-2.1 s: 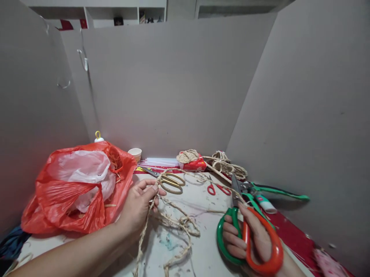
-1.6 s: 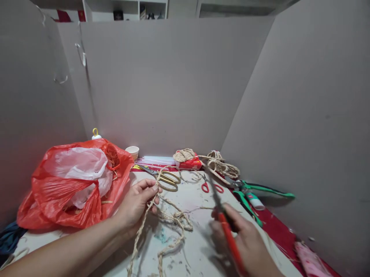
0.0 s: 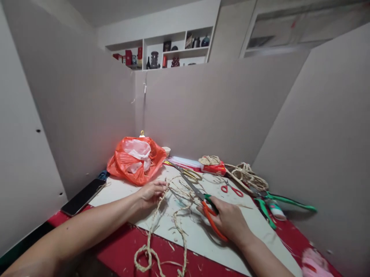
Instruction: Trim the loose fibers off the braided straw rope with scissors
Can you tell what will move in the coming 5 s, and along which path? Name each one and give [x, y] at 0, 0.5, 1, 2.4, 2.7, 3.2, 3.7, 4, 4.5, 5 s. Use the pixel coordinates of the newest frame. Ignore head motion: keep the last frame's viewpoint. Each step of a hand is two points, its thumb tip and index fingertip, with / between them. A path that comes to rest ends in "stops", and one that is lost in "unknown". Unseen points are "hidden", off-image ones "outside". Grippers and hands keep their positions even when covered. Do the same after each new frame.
large scissors with orange and green handles: [203, 199] [198, 204] [206, 196] [178, 191] stops
braided straw rope: [166, 206] [166, 200] [165, 202] [157, 193] [155, 194] [155, 196] [155, 196] stops
left hand: [168, 192]/[167, 185] [167, 188]/[167, 184] [166, 189]/[165, 185] [158, 183]/[158, 176] [158, 182]/[157, 180] stops
right hand: [201, 207]/[206, 206] [202, 214]/[205, 210] [206, 204]/[211, 200] [178, 199]/[185, 197] [179, 199]/[187, 197] [181, 201]/[187, 199] [180, 202]/[188, 200] stops

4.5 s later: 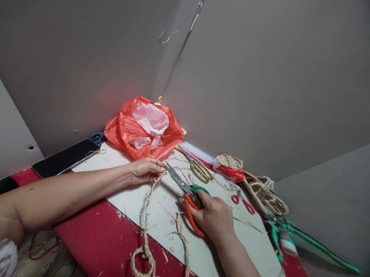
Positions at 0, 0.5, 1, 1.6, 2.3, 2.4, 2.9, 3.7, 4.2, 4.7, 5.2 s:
large scissors with orange and green handles: [187, 189] [187, 189] [187, 189] [192, 189] [188, 191] [188, 191] [188, 190] [211, 185] [229, 185] [214, 186] [196, 189]
braided straw rope: [154, 187] [154, 188] [154, 187] [156, 183] [158, 184] [158, 184] [156, 183] [176, 207] [181, 206] [167, 190] [159, 183]
left hand: [166, 172]/[163, 169] [166, 172]/[164, 169] [166, 171]/[164, 168] [165, 165]/[164, 161] [166, 167]/[165, 161] [166, 167]/[165, 162] [165, 166]/[166, 161] [186, 204]/[182, 199] [183, 213]/[181, 212] [179, 185]/[177, 181] [172, 173]/[172, 168]
right hand: [185, 199]/[197, 202] [187, 199]/[197, 201] [185, 199]/[196, 198] [191, 199]/[197, 195] [187, 200]/[194, 197] [187, 200]/[194, 197] [186, 201]/[196, 199] [188, 193]/[196, 192] [200, 190]/[210, 191] [200, 190]/[211, 196] [193, 198]/[204, 192]

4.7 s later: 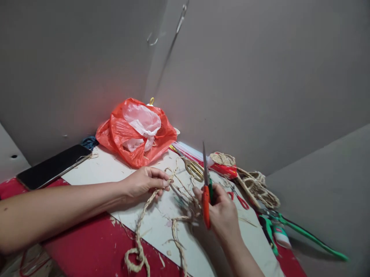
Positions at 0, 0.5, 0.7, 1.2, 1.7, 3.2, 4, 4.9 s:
large scissors with orange and green handles: [206, 185] [190, 189] [191, 188] [190, 189] [192, 189] [189, 189] stops
braided straw rope: [160, 192] [152, 186] stops
left hand: [172, 186]/[170, 183] [165, 175]/[165, 170] [166, 176]/[166, 172] [166, 175]/[163, 169] [165, 172]/[163, 166] [163, 171]/[162, 165] [164, 174]/[162, 169] [162, 172]/[162, 167]
right hand: [193, 190]/[205, 195] [188, 198]/[198, 191] [190, 196]/[201, 190] [187, 198]/[199, 198] [190, 198]/[202, 202] [191, 200]/[196, 195] [185, 198]/[197, 195] [187, 198]/[201, 202]

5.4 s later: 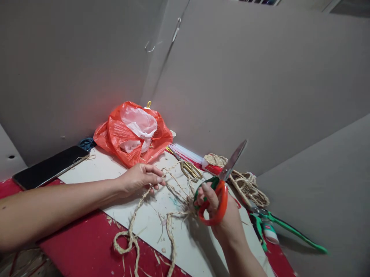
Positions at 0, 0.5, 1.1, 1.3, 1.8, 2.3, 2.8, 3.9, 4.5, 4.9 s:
large scissors with orange and green handles: [223, 178] [215, 182] [208, 181] [195, 187] [181, 187] [180, 188] [182, 188] [183, 188] [181, 189] [192, 185]
braided straw rope: [156, 192] [165, 199] [159, 190] [147, 180] [147, 182] [145, 183] [146, 183] [147, 185] stops
left hand: [165, 181]/[163, 178] [172, 191]/[172, 206] [167, 184]/[167, 182] [159, 167]/[158, 165] [160, 170]/[161, 169] [159, 169]/[157, 167] [158, 168]/[157, 165] [160, 172]/[162, 168] [159, 172]/[161, 170] [161, 172]/[164, 171]
right hand: [202, 185]/[204, 189] [187, 190]/[196, 189] [195, 188]/[199, 192] [186, 195]/[196, 195] [180, 197]/[190, 192] [178, 197]/[191, 198] [180, 197]/[191, 201] [181, 197]/[190, 192] [179, 198]/[191, 198] [186, 193]/[195, 196]

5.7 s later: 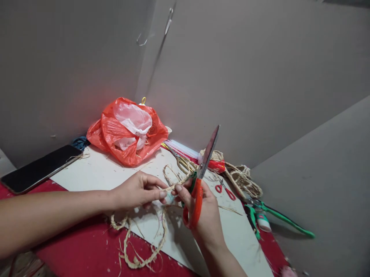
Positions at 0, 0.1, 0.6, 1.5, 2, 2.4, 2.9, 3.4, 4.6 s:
large scissors with orange and green handles: [199, 176] [208, 174] [214, 173] [215, 175] [187, 183] [180, 183] [177, 185] [182, 182] [179, 183]
braided straw rope: [166, 192] [167, 191] [169, 197] [164, 190] [148, 180] [151, 181] [150, 183] [150, 181] [143, 179]
left hand: [166, 194]/[170, 193] [166, 192]/[168, 194] [171, 203]/[166, 206] [165, 187]/[165, 192] [157, 167]/[157, 170] [151, 168]/[156, 168] [149, 166]/[153, 168] [151, 162]/[151, 164] [154, 167]/[156, 164]
right hand: [178, 185]/[185, 188] [183, 183]/[190, 185] [187, 183]/[195, 182] [190, 183]/[193, 182] [180, 192]/[190, 190] [180, 193]/[188, 190] [175, 194]/[188, 197] [179, 191]/[190, 195] [176, 193]/[191, 197]

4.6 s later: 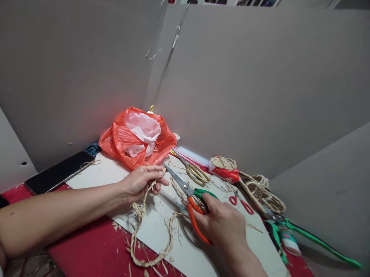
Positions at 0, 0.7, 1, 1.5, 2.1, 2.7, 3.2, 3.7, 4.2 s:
large scissors with orange and green handles: [190, 192] [191, 192] [191, 191] [192, 192] [206, 190] [311, 200] [267, 192] [221, 197] [232, 193]
braided straw rope: [154, 187] [154, 185] [154, 186] [155, 186] [173, 217] [200, 196] [185, 195] [178, 201] [178, 200]
left hand: [164, 175]/[166, 172] [163, 172]/[165, 168] [163, 174]/[166, 169] [164, 174]/[165, 170] [181, 210]/[184, 189] [173, 190]/[167, 200] [160, 169]/[164, 164] [181, 209]/[184, 220] [178, 207]/[178, 213]
right hand: [188, 203]/[204, 208] [190, 202]/[199, 199] [191, 201]/[201, 199] [190, 201]/[203, 204] [184, 199]/[191, 199] [251, 189]/[263, 194] [229, 188]/[239, 192] [191, 197]/[198, 196] [206, 192]/[215, 195]

